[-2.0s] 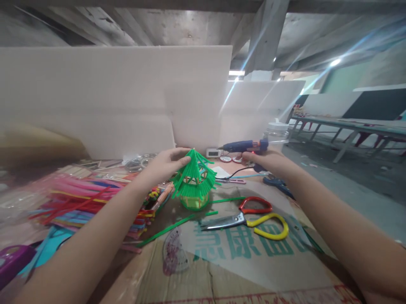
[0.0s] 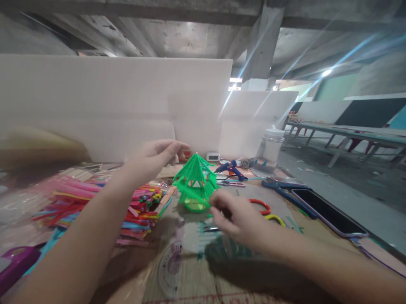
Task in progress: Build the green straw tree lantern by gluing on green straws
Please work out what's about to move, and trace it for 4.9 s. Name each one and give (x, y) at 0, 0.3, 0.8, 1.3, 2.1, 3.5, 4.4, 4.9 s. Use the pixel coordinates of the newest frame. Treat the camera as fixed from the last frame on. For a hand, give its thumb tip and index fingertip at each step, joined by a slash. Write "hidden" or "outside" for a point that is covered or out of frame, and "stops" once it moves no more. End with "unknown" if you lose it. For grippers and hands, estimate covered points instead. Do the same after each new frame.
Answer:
long green straw: hidden (218, 191) (223, 191) (218, 183) (218, 190) (211, 191) (214, 189) (205, 188)
left hand: (185, 146)/(189, 152) (201, 167)/(202, 169) (201, 159)/(201, 159) (198, 159)/(198, 154) (199, 162)/(199, 158) (200, 157)/(197, 159) (206, 167)/(204, 170) (169, 141)/(165, 157)
right hand: (209, 215)/(210, 216) (219, 196)/(222, 199) (211, 176)/(211, 174) (208, 165)/(208, 163) (206, 173)/(203, 167) (219, 187)/(220, 186) (251, 173)/(248, 178) (207, 189)/(214, 200)

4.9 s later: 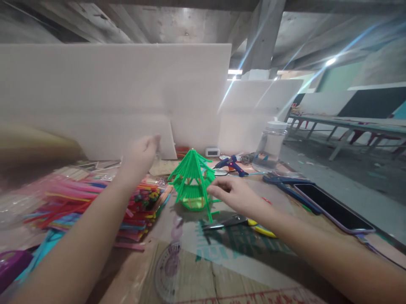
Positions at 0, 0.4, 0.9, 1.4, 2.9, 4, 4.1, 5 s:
green straw tree lantern: (193, 179) (193, 181) (195, 182) (195, 181) (197, 183) (205, 180) (205, 180) (193, 180)
long green straw: (203, 187) (208, 185) (208, 187) (207, 187) (205, 197) (202, 191) stops
left hand: (163, 137)/(159, 154) (175, 144)/(175, 154) (198, 150)/(196, 151) (200, 153)/(197, 154) (204, 159)/(203, 155) (224, 185)/(222, 190) (217, 183)/(212, 192) (168, 150)/(161, 163)
right hand: (205, 188)/(213, 199) (205, 190)/(211, 199) (204, 189)/(210, 200) (203, 191)/(207, 201) (198, 195)/(211, 206) (234, 197)/(222, 188) (228, 203)/(217, 190) (212, 192)/(212, 195)

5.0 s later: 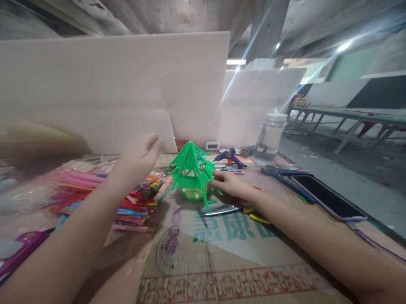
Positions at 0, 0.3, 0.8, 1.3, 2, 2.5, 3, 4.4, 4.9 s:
green straw tree lantern: (192, 171) (194, 171) (197, 170) (201, 173) (202, 173) (203, 174) (202, 174) (201, 173) (198, 173)
long green straw: (200, 177) (200, 177) (200, 177) (200, 177) (212, 178) (213, 179) (213, 178) (210, 181) (210, 181)
left hand: (165, 141)/(159, 153) (170, 145)/(167, 156) (172, 147)/(167, 157) (191, 156)/(192, 143) (197, 159)/(201, 148) (199, 161)/(203, 149) (199, 160)/(202, 149) (194, 156)/(196, 146) (243, 232)/(265, 217)
right hand: (210, 182)/(210, 185) (214, 182)/(210, 184) (214, 184)/(214, 189) (229, 164)/(232, 167) (220, 170)/(212, 167) (216, 172)/(213, 168) (219, 170)/(211, 168) (225, 178)/(219, 174) (211, 245)/(206, 244)

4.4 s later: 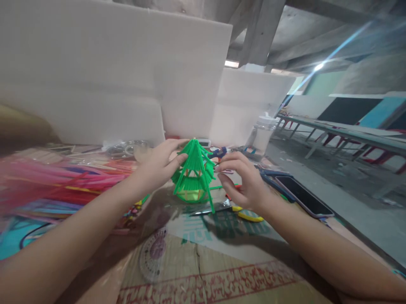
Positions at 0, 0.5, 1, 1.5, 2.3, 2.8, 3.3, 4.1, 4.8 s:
green straw tree lantern: (193, 171) (195, 171) (195, 171) (193, 171) (194, 172) (193, 174) (197, 175) (203, 177) (200, 181)
left hand: (188, 153)/(190, 142) (241, 235)/(261, 219) (163, 139)/(162, 154) (185, 154)/(184, 147) (189, 160)/(191, 157) (164, 126)/(159, 132) (151, 142)/(155, 137) (192, 159)/(194, 149) (193, 162)/(193, 156)
right hand: (220, 177)/(214, 173) (204, 249)/(197, 247) (230, 187)/(238, 195) (223, 171)/(217, 171) (213, 173)/(209, 163) (206, 181)/(203, 180) unknown

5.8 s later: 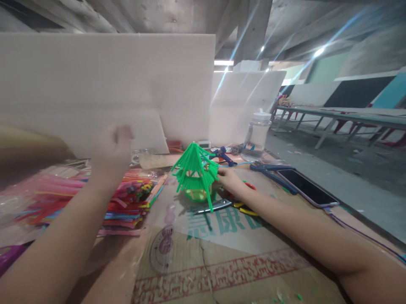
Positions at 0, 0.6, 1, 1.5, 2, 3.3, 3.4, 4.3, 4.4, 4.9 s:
left hand: (128, 127)/(133, 140) (167, 147)/(172, 144) (184, 159)/(183, 161) (184, 160)/(184, 162) (186, 164)/(188, 161) (164, 147)/(162, 154) (169, 150)/(170, 152) (178, 160)/(175, 163) (177, 160)/(174, 162) (178, 156)/(174, 160)
right hand: (210, 176)/(209, 178) (210, 179)/(207, 178) (209, 178)/(207, 179) (212, 179)/(210, 181) (211, 179)/(209, 180) (211, 178)/(210, 179) (211, 178)/(209, 179) (213, 181)/(215, 180) (220, 173)/(223, 169) (224, 165)/(227, 157)

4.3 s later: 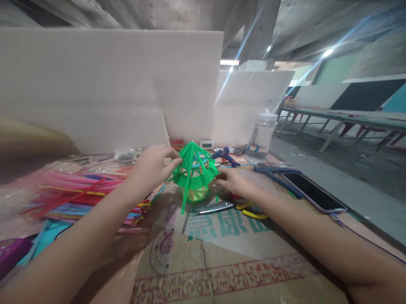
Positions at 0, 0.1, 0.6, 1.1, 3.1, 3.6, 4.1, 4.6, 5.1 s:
green straw tree lantern: (195, 172) (194, 172) (194, 172) (194, 172) (194, 172) (194, 172) (196, 172) (196, 172) (203, 175)
left hand: (181, 159)/(178, 162) (181, 159)/(177, 161) (181, 156)/(177, 159) (204, 178)/(206, 178) (162, 146)/(162, 143) (186, 158)/(185, 148) (191, 163)/(188, 146) (195, 168)/(190, 146) (189, 168)/(194, 153)
right hand: (216, 182)/(217, 181) (223, 174)/(226, 170) (229, 167)/(232, 158) (220, 193)/(218, 190) (222, 162)/(216, 162) (202, 162)/(198, 163) (214, 148)/(216, 152) (211, 160)/(206, 159) (221, 143)/(223, 149)

